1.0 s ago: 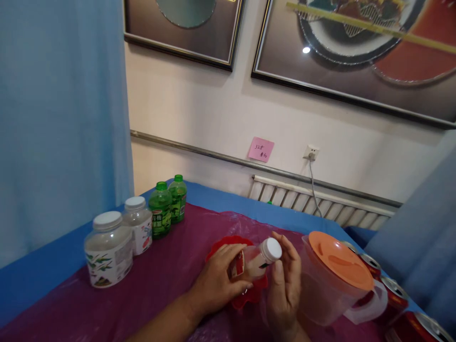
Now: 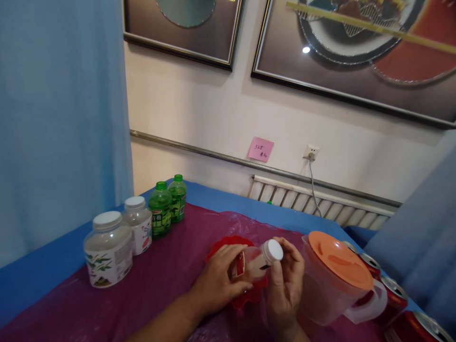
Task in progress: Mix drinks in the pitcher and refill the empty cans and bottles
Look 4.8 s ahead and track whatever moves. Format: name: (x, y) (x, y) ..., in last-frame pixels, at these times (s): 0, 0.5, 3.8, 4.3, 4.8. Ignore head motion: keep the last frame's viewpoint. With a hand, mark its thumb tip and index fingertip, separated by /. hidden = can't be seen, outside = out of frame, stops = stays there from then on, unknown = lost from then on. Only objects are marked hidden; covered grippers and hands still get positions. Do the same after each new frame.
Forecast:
small clear bottle with white cap and red-marked label: (253, 262) (252, 263) (329, 224) (334, 229) (334, 229)
right hand: (277, 263)/(284, 244) (277, 263)/(282, 247) (325, 208)/(336, 212) (395, 280)/(394, 262) unknown

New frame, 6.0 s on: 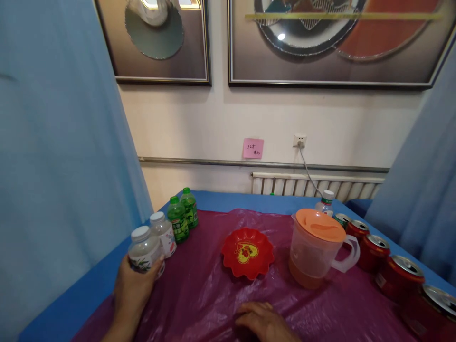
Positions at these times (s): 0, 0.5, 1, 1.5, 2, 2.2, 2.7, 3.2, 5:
clear bottle with white leaf-print label: (146, 254) (197, 247) (252, 239) (252, 244) (249, 243) (250, 244) (253, 244) (244, 239) (242, 238)
white bottle cap: (140, 234) (204, 239) (275, 246) (275, 256) (271, 257) (273, 258) (276, 260) (276, 275) (279, 301)
clear pitcher with orange lid: (315, 249) (315, 249) (315, 249) (315, 249) (315, 249) (315, 249) (315, 249) (315, 249) (300, 234)
right hand: outside/(231, 328) (271, 333)/(259, 316) (279, 269)/(280, 249) (272, 257)/(272, 260) (269, 262)/(269, 259) (275, 269)/(270, 253) (276, 268)/(272, 253) (279, 284)/(277, 272) (320, 203)/(330, 219)

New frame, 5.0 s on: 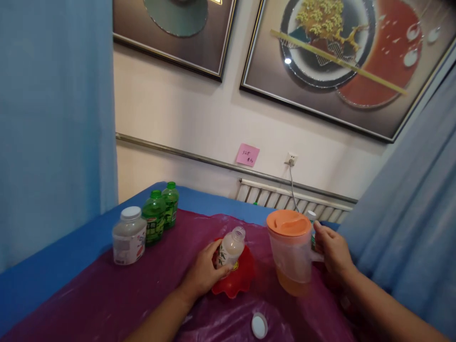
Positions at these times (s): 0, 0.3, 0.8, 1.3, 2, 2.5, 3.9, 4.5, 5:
clear pitcher with orange lid: (291, 253) (287, 242) (282, 235) (283, 235) stops
left hand: (230, 266)/(229, 242) (230, 268)/(230, 242) (231, 272)/(231, 244) (230, 273)/(231, 245) (230, 276)/(231, 246) stops
right hand: (314, 224)/(320, 241) (298, 207)/(310, 222) (283, 202)/(299, 213) (279, 202)/(300, 210) (277, 202)/(298, 208) stops

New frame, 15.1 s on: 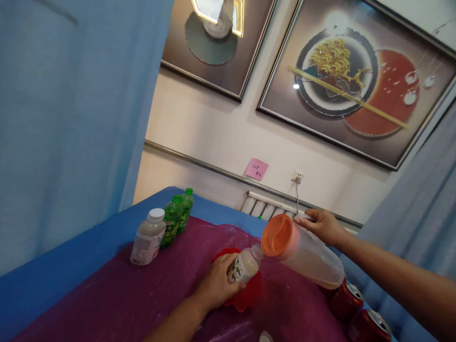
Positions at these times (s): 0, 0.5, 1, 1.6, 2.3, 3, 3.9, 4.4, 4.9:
clear pitcher with orange lid: (303, 251) (303, 251) (303, 252) (303, 252) (302, 252) (303, 253) (303, 254) (298, 262) (290, 271)
left hand: (241, 289)/(245, 259) (240, 289)/(244, 260) (240, 289)/(245, 260) (241, 289)/(244, 259) (241, 290)/(244, 259) (241, 291)/(245, 260) (241, 291)/(245, 261) (242, 282)/(244, 254) (242, 273)/(239, 249)
right hand: (293, 219)/(312, 228) (293, 219)/(310, 227) (293, 220)/(313, 228) (293, 220)/(312, 228) (293, 220)/(312, 228) (292, 220)/(311, 228) (293, 220)/(313, 229) (307, 225)/(321, 242) (323, 260)/(320, 278)

